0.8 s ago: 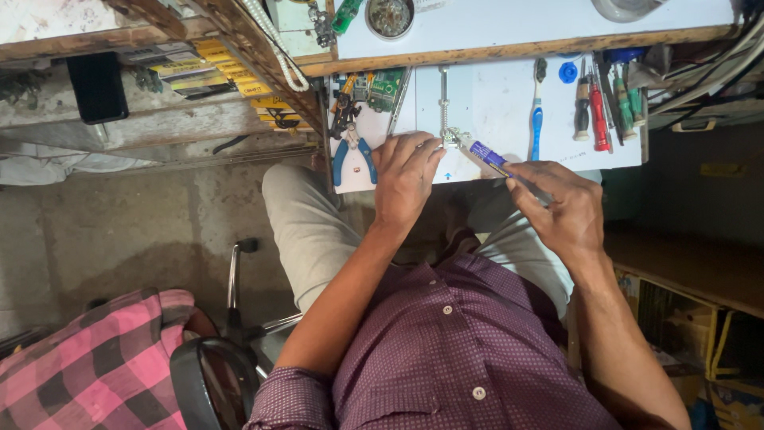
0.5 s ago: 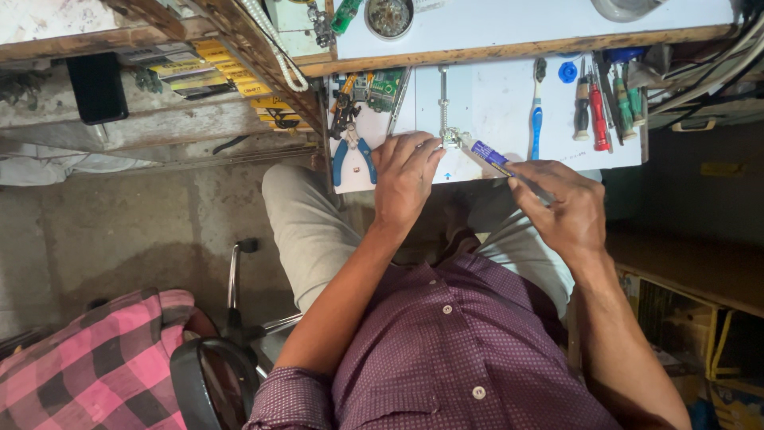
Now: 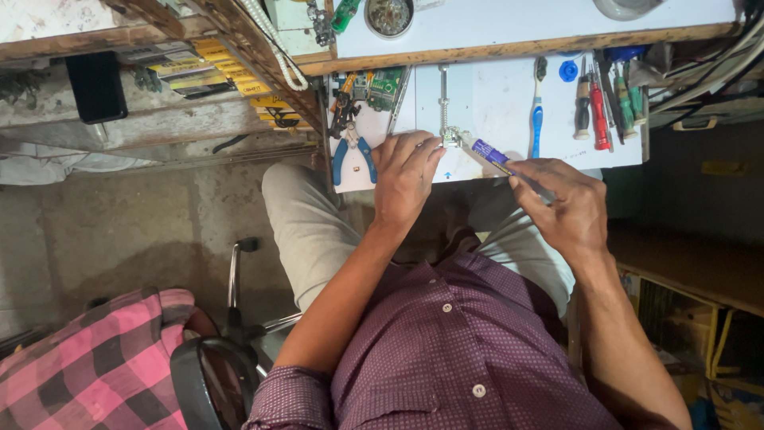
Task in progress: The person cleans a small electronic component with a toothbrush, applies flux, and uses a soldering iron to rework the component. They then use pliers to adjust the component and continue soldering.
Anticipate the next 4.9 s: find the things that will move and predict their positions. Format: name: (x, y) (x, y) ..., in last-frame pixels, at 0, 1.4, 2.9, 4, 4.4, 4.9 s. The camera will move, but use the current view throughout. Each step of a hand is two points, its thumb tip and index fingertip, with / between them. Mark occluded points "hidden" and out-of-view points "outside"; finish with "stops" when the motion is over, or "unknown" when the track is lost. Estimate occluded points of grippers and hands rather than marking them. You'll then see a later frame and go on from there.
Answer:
right hand: (514, 179)/(513, 160) (518, 179)/(516, 161) (515, 179)/(512, 160) (521, 175)/(517, 157) (520, 177)/(518, 158) (530, 175)/(529, 156)

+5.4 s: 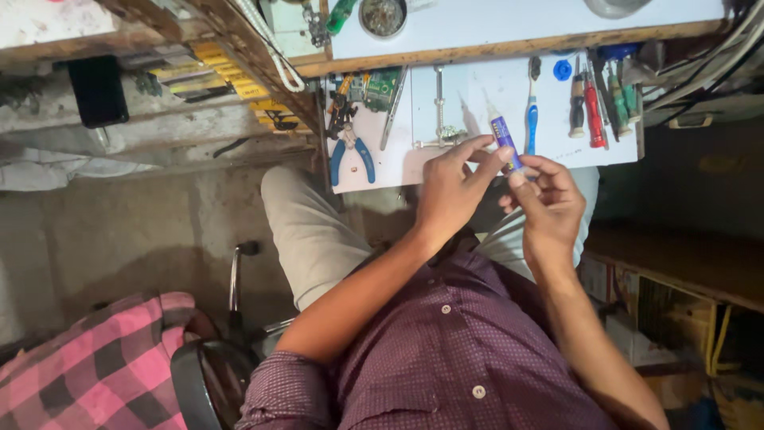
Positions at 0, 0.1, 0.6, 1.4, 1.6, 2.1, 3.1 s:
flux syringe with purple label: (503, 136) (499, 132) (481, 111) (499, 107) (494, 110) (494, 112) (494, 117)
white syringe plunger with black tip: (519, 179) (515, 177) (499, 171) (511, 102) stops
left hand: (502, 159)/(490, 145) (509, 143)/(501, 144) (488, 111)/(484, 115) (504, 124)/(493, 107) (504, 129)/(495, 112) (497, 139)/(483, 116) (505, 168)/(498, 142)
right hand: (516, 176)/(524, 158) (510, 176)/(518, 157) (503, 178)/(505, 169) (513, 142)/(517, 105) (546, 127)/(551, 103) outside outside

